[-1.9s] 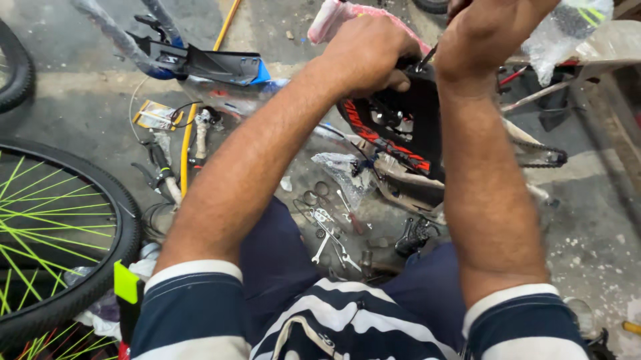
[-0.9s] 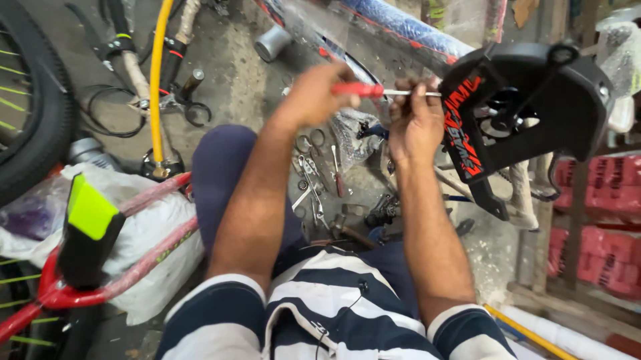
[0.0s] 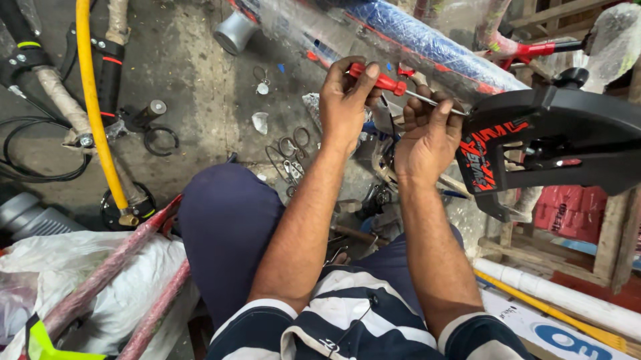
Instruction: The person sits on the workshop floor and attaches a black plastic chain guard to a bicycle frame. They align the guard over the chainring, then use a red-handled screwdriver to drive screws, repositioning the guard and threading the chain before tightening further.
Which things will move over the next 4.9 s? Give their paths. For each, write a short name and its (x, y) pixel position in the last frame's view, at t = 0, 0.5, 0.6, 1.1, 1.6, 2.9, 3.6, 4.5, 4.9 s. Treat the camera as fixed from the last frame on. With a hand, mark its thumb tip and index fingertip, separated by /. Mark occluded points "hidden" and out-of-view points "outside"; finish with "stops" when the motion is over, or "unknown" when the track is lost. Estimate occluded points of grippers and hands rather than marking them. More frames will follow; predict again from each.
red-handled screwdriver: (403, 90) (401, 87) (400, 87) (401, 86) (404, 82) (402, 86) (404, 84) (409, 82) (368, 110)
left hand: (372, 69)/(364, 63) (371, 65)/(368, 67) (372, 64)/(369, 72) (373, 64)/(371, 63) (370, 65)/(359, 51) (364, 57)/(359, 54) (364, 58)/(357, 49) (365, 61)/(360, 42) (371, 61)/(364, 45)
right hand: (449, 105)/(440, 98) (447, 98)/(437, 94) (447, 97)/(436, 94) (447, 96)/(436, 92) (447, 97)/(437, 87) (448, 98)/(435, 88) (450, 100)/(439, 89) (452, 100)/(446, 87) (533, 234)/(545, 202)

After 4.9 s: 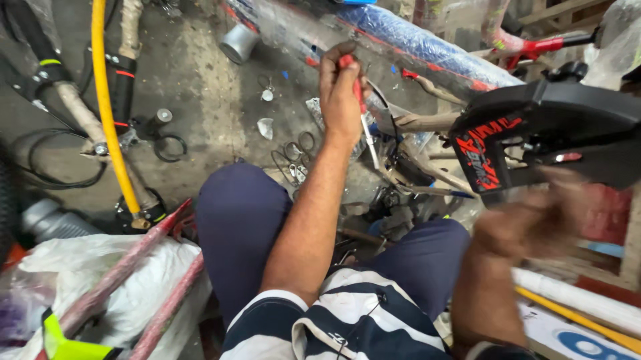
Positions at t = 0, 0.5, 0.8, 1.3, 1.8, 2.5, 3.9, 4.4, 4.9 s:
red-handled screwdriver: (362, 108) (366, 122) (368, 131) (372, 145) (405, 118) (405, 115) (404, 129) (400, 132) (409, 132)
black chain guard with red lettering: (543, 135) (548, 136) (552, 136) (558, 137) (558, 137) (558, 137) (549, 143) (550, 151) (545, 145)
blue wrapped bicycle frame with mudguard: (431, 46) (442, 65) (449, 77) (439, 90) stops

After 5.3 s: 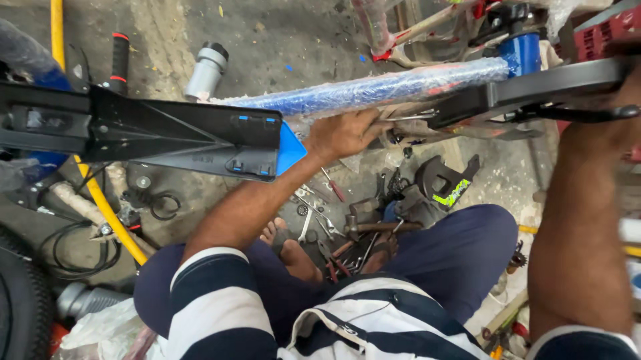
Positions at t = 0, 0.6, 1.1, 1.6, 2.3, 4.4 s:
red-handled screwdriver: (379, 121) (378, 119) (365, 126) (373, 124) (384, 125) (308, 246)
left hand: (389, 127)/(378, 114) (379, 126)/(376, 116) (365, 112)/(370, 130) (370, 129)/(365, 138) (380, 124)/(364, 148) (312, 244)/(313, 235)
right hand: (593, 65)/(603, 56) (418, 107)/(400, 110) (639, 92)/(629, 47) outside/(592, 81) (640, 71)/(601, 66) unknown

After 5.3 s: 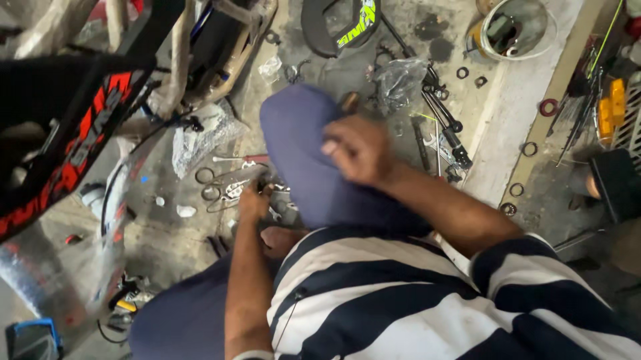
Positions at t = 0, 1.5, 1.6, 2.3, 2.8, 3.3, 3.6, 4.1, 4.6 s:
blue wrapped bicycle frame with mudguard: (30, 280) outside outside outside stops
small silver bolt: hidden hidden hidden (320, 78) (285, 135) (289, 150) (294, 158) (297, 176) (306, 178)
left hand: (274, 183)/(262, 174) outside outside (282, 118)/(264, 95) (281, 157)/(268, 139) (287, 165)/(275, 150) (289, 176)/(280, 160) (289, 186)/(288, 177) (298, 188)/(296, 179)
right hand: (331, 145)/(332, 131) (392, 45)/(395, 41) (394, 66)/(395, 61) (332, 88)/(329, 66) (301, 136)/(296, 122) (303, 142)/(297, 135) (302, 149)/(297, 150) (304, 168)/(293, 161) (308, 167)/(297, 163)

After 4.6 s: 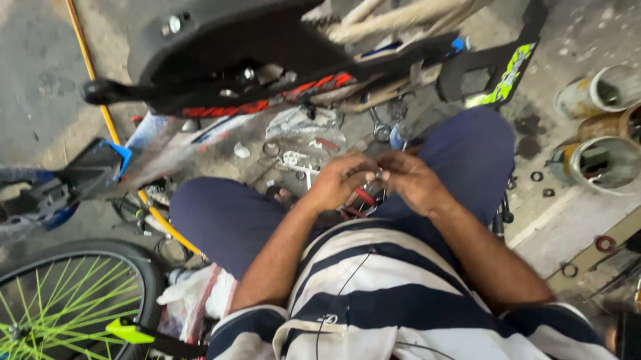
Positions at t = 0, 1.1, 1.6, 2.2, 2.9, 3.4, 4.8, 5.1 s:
black chain guard with red lettering: (245, 60) (240, 67) (239, 64) (240, 64) (250, 58) (251, 69) (255, 85) (256, 84)
small silver bolt: (380, 175) (430, 60) (427, 48) (428, 39) hidden hidden hidden hidden
left hand: (371, 177)/(375, 170) (400, 59)/(401, 38) (400, 58)/(402, 30) (408, 68)/(402, 33) (409, 61)/(419, 58) (380, 54)/(386, 50) (413, 39)/(419, 33) (415, 40)/(422, 36)
right hand: (385, 168)/(376, 161) (431, 60)/(437, 46) (431, 43)/(448, 34) (427, 32)/outside (434, 33)/(457, 20) (429, 42)/outside stops

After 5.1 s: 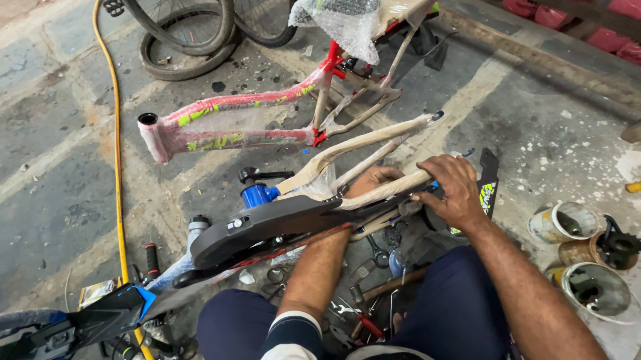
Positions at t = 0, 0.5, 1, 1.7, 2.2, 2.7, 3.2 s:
black chain guard with red lettering: (277, 233) (272, 233) (257, 236) stops
blue wrapped bicycle frame with mudguard: (178, 272) (172, 275) (159, 288) (159, 288) (155, 286) stops

